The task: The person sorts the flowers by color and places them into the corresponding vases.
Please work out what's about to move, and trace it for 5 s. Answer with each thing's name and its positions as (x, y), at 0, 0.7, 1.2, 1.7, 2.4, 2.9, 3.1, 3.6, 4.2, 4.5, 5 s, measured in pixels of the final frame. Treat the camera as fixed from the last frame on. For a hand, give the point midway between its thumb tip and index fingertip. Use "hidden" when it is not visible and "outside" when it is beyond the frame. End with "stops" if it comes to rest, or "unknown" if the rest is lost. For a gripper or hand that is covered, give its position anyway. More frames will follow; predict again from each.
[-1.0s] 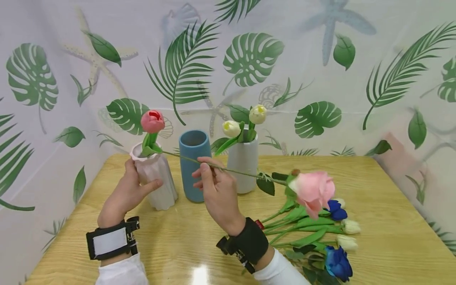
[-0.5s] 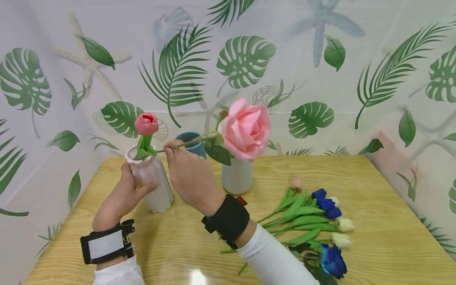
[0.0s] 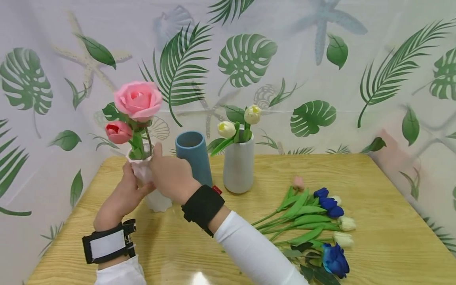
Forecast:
pink rose: (138, 101) (154, 104) stops
blue tulip: (328, 203) (328, 203) (328, 203) (328, 203) (328, 203) (328, 203) (328, 203) (327, 202) (306, 198) (303, 203) (302, 209)
left hand: (159, 166) (159, 173) (163, 186) (168, 186) (169, 189) (173, 194) (176, 193) (183, 196) (189, 196) (191, 196) (192, 193)
right hand: (170, 156) (180, 199) (192, 218) (248, 213) (260, 218) (259, 219) (260, 218) (260, 217) (245, 180) (250, 181) (250, 186)

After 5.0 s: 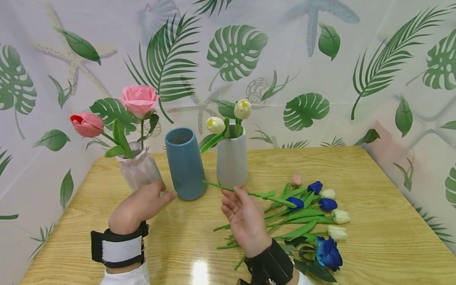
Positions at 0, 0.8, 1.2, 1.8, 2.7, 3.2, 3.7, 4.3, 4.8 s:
blue tulip: (295, 204) (296, 178) (313, 184) (339, 231) (246, 172) (196, 87) (197, 107) stops
left hand: (184, 191) (183, 186) (184, 169) (190, 161) stops
right hand: (243, 182) (233, 182) (240, 179) (234, 178) (200, 143) (195, 131) (206, 140) (215, 182) (233, 190)

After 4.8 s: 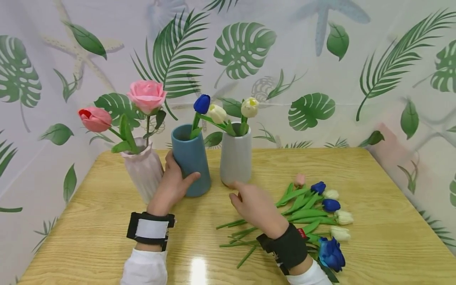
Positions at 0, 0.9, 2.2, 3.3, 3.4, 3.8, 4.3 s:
pale pink tulip: (300, 180) (300, 180) (303, 185) (274, 179) (273, 179) (269, 181) (286, 188)
right hand: (236, 188) (266, 207) (263, 205) (250, 181) (247, 183) (241, 184) (241, 181)

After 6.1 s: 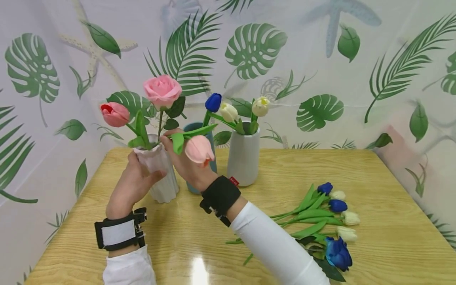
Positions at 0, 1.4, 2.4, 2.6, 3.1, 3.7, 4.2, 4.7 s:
pale pink tulip: (199, 150) (182, 117) stops
right hand: (175, 140) (196, 179) (259, 215) (258, 218) (257, 214) (252, 211) (264, 215) (256, 203)

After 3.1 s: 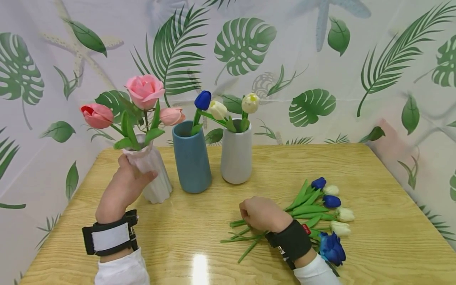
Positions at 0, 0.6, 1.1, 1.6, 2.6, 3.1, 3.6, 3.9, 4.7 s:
blue tulip: (318, 184) (316, 181) (314, 179) (312, 178) (290, 166) (297, 178) (290, 176) (312, 189) (334, 203)
left hand: (155, 159) (156, 160) (156, 160) (155, 159) (156, 169) (167, 173) (179, 185) (190, 162) (195, 158)
right hand: (251, 211) (246, 209) (258, 213) (250, 201) (254, 173) (248, 176) (254, 172) (251, 173) (247, 169)

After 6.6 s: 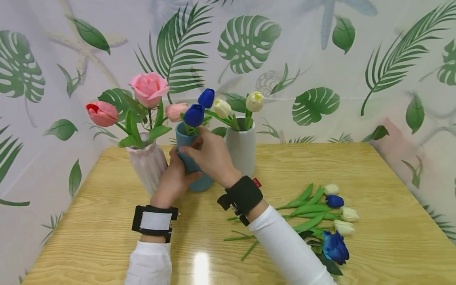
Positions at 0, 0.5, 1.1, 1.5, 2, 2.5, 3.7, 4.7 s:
white tulip: (331, 190) (331, 190) (331, 190) (331, 190) (333, 190) (330, 189) (312, 176) (311, 182)
right hand: (198, 140) (210, 166) (250, 213) (263, 211) (262, 210) (258, 208) (254, 174) (267, 177)

